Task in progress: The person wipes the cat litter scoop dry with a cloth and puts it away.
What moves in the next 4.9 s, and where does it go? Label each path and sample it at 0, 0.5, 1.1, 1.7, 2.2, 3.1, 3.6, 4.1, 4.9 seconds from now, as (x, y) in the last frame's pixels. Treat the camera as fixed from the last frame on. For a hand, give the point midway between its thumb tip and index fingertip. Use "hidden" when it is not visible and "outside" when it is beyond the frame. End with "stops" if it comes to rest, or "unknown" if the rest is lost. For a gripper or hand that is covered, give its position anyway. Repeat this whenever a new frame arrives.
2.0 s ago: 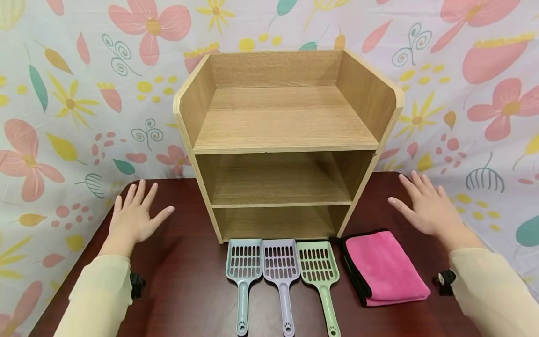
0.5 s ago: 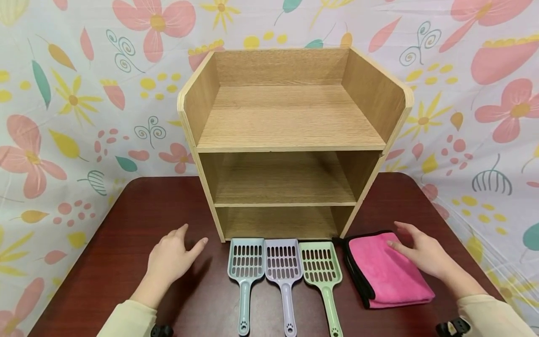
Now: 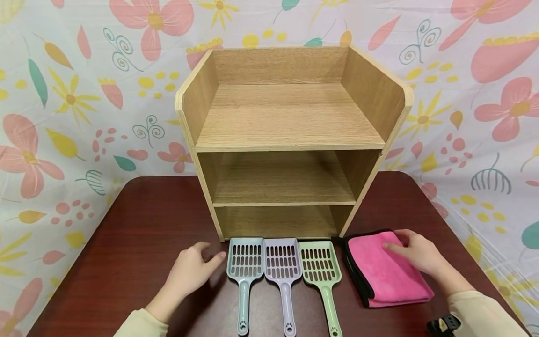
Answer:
light blue litter scoop: (245, 272) (245, 272) (245, 272) (238, 265) (232, 255) (273, 244) (289, 250) (288, 251) (296, 248)
pink cloth with black trim: (386, 268) (386, 268) (386, 267) (389, 266) (392, 265) (371, 252) (352, 248) (328, 252) (333, 255)
left hand: (225, 249) (245, 284) (252, 292) (238, 284) (231, 268) (269, 252) (284, 254) stops
right hand: (400, 239) (397, 244) (396, 241) (395, 238) (398, 233) (377, 220) (351, 214) (325, 231) (335, 233)

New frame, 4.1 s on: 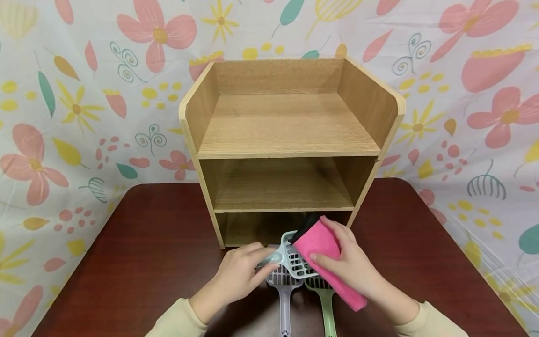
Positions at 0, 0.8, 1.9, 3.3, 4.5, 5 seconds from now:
light blue litter scoop: (288, 256) (296, 253) (301, 272) (302, 272) (296, 254) (299, 258)
pink cloth with black trim: (328, 256) (333, 260) (321, 254) (319, 253) (336, 263) (330, 272)
right hand: (325, 236) (335, 238) (310, 251) (313, 250) (334, 237) (335, 243)

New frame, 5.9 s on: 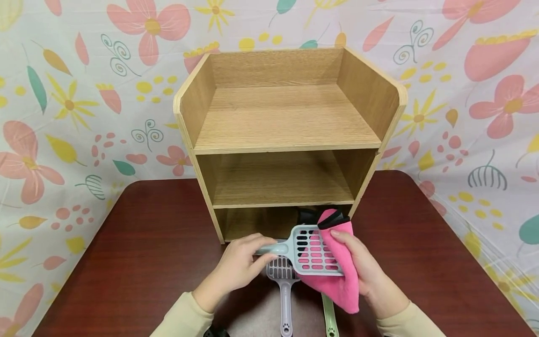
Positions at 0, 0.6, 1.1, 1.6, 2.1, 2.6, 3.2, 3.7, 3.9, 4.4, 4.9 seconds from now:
light blue litter scoop: (299, 249) (300, 252) (298, 239) (299, 237) (305, 238) (304, 241) (304, 239) (299, 238) (300, 239) (303, 239) (305, 238)
pink cloth with black trim: (337, 260) (337, 266) (335, 261) (325, 257) (317, 258) (313, 259) (318, 255) (327, 248) (326, 249) (315, 256) (317, 256)
left hand: (286, 251) (287, 252) (288, 243) (291, 243) (299, 250) (299, 254) (298, 252) (294, 250) (297, 251) stops
right hand: (335, 233) (332, 239) (344, 231) (344, 232) (331, 237) (323, 244) (331, 238) (340, 230) (337, 232) (322, 241) (325, 238)

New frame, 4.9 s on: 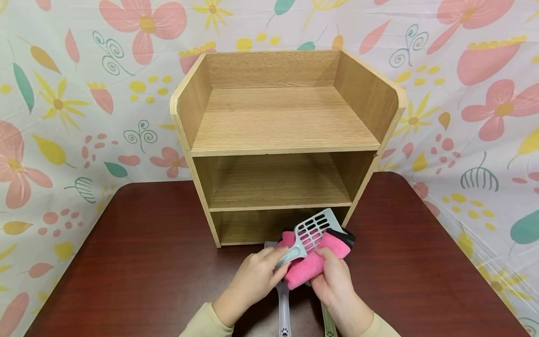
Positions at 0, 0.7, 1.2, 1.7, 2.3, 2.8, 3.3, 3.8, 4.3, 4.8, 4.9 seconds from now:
light blue litter scoop: (304, 241) (302, 239) (306, 240) (306, 240) (287, 241) (287, 245) (285, 245) (282, 250) stops
pink cloth with black trim: (315, 258) (335, 247) (320, 255) (324, 256) (325, 256) (323, 262) (332, 260) (340, 244) (316, 237) (308, 235) (312, 234)
left hand: (296, 257) (291, 253) (298, 255) (298, 258) (275, 250) (276, 252) (270, 251) (267, 254) (275, 257) stops
right hand: (323, 241) (341, 231) (328, 237) (333, 237) (341, 219) (330, 228) (342, 222) (342, 222) (298, 242) (307, 249) (309, 248)

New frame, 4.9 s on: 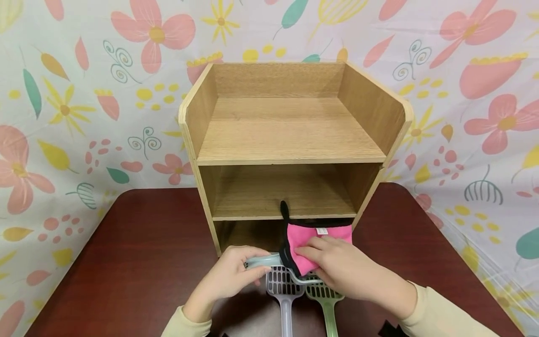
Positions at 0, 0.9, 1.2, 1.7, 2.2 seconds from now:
pink cloth with black trim: (317, 244) (316, 240) (320, 243) (335, 245) (323, 251)
right hand: (313, 258) (318, 255) (314, 260) (326, 256) (317, 264)

